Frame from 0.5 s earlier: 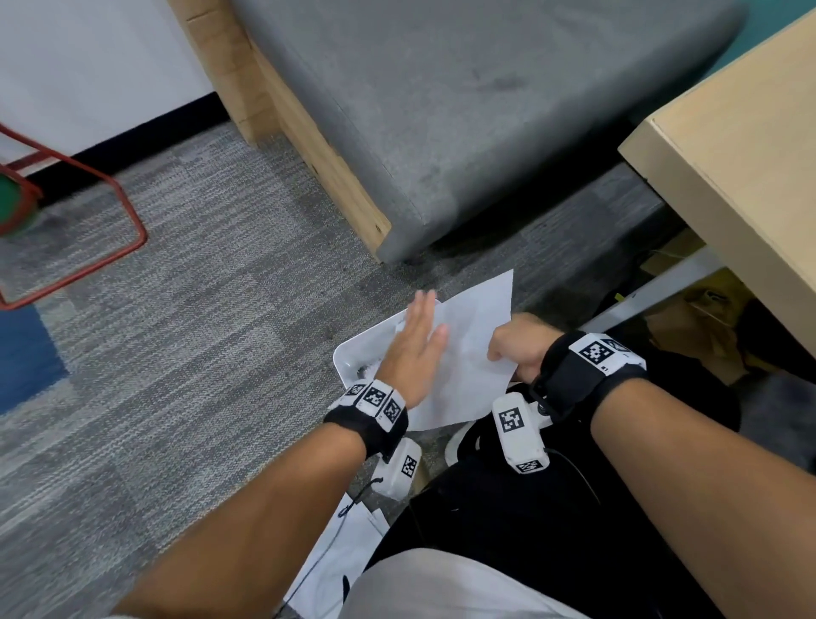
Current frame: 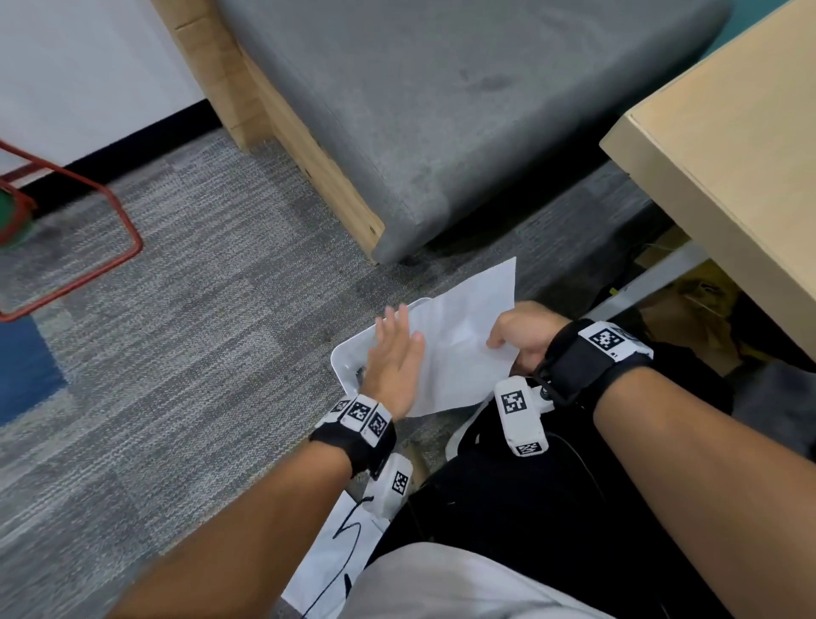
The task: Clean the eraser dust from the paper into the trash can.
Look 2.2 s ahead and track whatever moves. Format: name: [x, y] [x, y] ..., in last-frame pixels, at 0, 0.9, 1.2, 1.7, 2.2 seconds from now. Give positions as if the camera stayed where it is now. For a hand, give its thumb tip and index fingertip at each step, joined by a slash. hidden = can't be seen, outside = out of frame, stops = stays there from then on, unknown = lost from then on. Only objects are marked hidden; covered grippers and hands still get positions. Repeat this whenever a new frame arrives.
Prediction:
white sheet of paper: [456, 342] [453, 342] [486, 345] outside outside
left hand: [416, 329]/[401, 307] [404, 319]/[396, 304] [413, 299]/[423, 325] unknown
right hand: [495, 347]/[482, 337] [498, 342]/[482, 331] [550, 364]/[511, 340] unknown

